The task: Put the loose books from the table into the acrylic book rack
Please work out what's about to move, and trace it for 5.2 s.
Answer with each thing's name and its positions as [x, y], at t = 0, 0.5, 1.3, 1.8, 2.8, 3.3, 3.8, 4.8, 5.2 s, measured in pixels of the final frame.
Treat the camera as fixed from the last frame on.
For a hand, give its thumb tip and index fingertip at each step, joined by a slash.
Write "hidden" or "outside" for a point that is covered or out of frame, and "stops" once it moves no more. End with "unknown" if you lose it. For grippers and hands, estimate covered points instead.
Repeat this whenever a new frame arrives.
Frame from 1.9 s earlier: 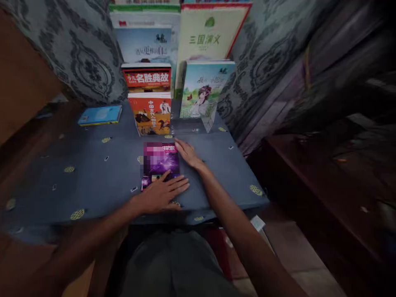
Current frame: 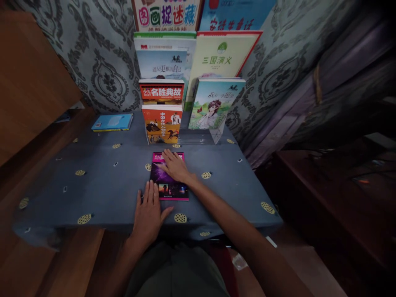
purple book with magenta title band: [170, 175] [170, 175] [170, 175] [170, 175] [167, 177] [173, 169] [182, 152] stops
left hand: [171, 205]/[158, 182] [163, 187]/[163, 170] [177, 219]/[194, 208] [173, 198]/[178, 193] [155, 162]/[156, 164] [157, 152]/[163, 154] [160, 139]/[170, 143] [168, 146]/[165, 151] [168, 150]/[166, 152]
right hand: [157, 164]/[161, 153] [172, 157]/[171, 150] [173, 154]/[171, 147] [171, 169]/[175, 158] [172, 188]/[173, 170] [182, 171]/[193, 155] [202, 149]/[195, 146] [201, 149]/[192, 151] [202, 148]/[195, 152]

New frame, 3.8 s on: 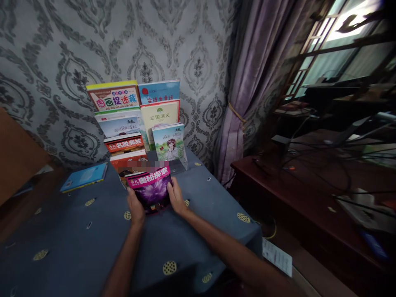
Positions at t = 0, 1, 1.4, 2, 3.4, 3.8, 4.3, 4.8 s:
purple book with magenta title band: [152, 191] [152, 193] [154, 191] [165, 174] [174, 155] stops
left hand: [129, 185]/[142, 184] [138, 189]/[137, 194] [140, 192]/[139, 195] [153, 181]/[155, 184] [159, 159]/[162, 160] [158, 161]/[160, 162] [159, 164]/[158, 160] [160, 165]/[159, 161]
right hand: [168, 182]/[164, 181] [168, 182]/[163, 186] [169, 182]/[165, 186] [182, 171]/[177, 169] [185, 151]/[183, 154] [184, 154]/[181, 154] [185, 157]/[182, 152] [185, 159]/[182, 151]

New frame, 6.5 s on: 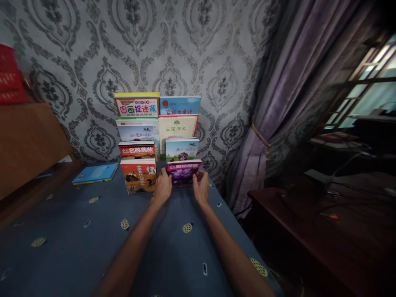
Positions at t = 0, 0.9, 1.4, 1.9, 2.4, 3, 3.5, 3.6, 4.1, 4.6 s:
left hand: [169, 175]/[167, 171] [171, 178]/[174, 173] [171, 182]/[175, 180] [170, 194]/[174, 193] [122, 196]/[126, 195] [106, 180]/[105, 171] [110, 178]/[107, 177] [111, 176]/[106, 177] [109, 176]/[109, 177] [101, 184]/[96, 181]
right hand: [195, 175]/[197, 172] [192, 176]/[189, 172] [187, 179]/[183, 177] [181, 188]/[177, 186] [154, 215]/[147, 216] [145, 224]/[139, 226] stops

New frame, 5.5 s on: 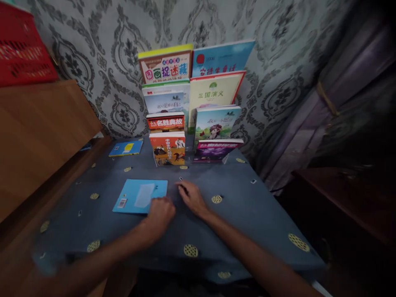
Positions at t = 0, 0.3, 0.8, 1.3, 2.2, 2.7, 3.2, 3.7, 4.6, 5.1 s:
light blue book with a girl in a straw hat: [141, 196] [149, 206] [149, 204] [151, 204] [155, 254] [168, 196] [171, 199] stops
left hand: [165, 209]/[168, 210] [180, 214]/[185, 209] [136, 198]/[140, 187] [138, 196]/[139, 186] [136, 234]/[142, 220] [148, 196]/[149, 193] [154, 195]/[157, 183] [155, 193]/[155, 184] [165, 196]/[161, 183] [160, 218]/[156, 211]
right hand: [179, 188]/[173, 187] [181, 188]/[174, 187] [138, 209]/[136, 194] [161, 204]/[165, 186] [185, 254]/[175, 238] [184, 183]/[189, 191] [154, 199]/[152, 187] [181, 194]/[184, 181] [185, 214]/[187, 185] [190, 190]/[190, 178]

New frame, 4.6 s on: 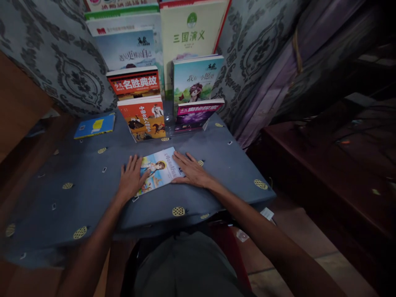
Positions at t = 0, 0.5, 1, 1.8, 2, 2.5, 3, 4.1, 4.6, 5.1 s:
light blue book with a girl in a straw hat: [158, 170] [157, 173] [160, 175] [162, 176] [162, 176] [162, 176] [160, 177] [166, 164] [177, 152] [188, 136]
left hand: [149, 170]/[143, 158] [148, 191]/[143, 185] [163, 186]/[169, 177] [171, 161]/[173, 153] [182, 182]/[183, 169] [181, 203]/[189, 198] [149, 175]/[143, 163] [153, 151]/[158, 152] [164, 155]/[165, 152] [171, 139]/[172, 138]
right hand: [171, 182]/[170, 156] [174, 160]/[173, 148] [170, 182]/[164, 175] [186, 176]/[179, 167] [195, 170]/[186, 162] [178, 173]/[173, 164] [162, 180]/[159, 166] [182, 150]/[176, 148] [199, 149]/[194, 149] [205, 133]/[202, 133]

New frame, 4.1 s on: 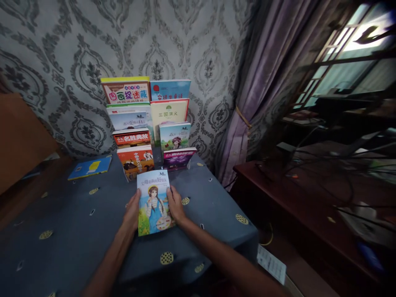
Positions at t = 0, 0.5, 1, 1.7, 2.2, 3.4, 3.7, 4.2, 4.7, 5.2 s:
light blue book with a girl in a straw hat: [155, 202] [163, 189] [173, 175] [180, 147] [180, 149] [178, 157] stops
left hand: [143, 189]/[147, 190] [152, 192]/[153, 190] [159, 178]/[160, 177] [167, 153]/[165, 155] [167, 155]/[167, 155] [166, 160]/[163, 157] stops
right hand: [168, 188]/[164, 186] [180, 186]/[177, 186] [186, 173]/[183, 172] [192, 147]/[189, 144] [192, 148]/[188, 146] [189, 154]/[188, 149] stops

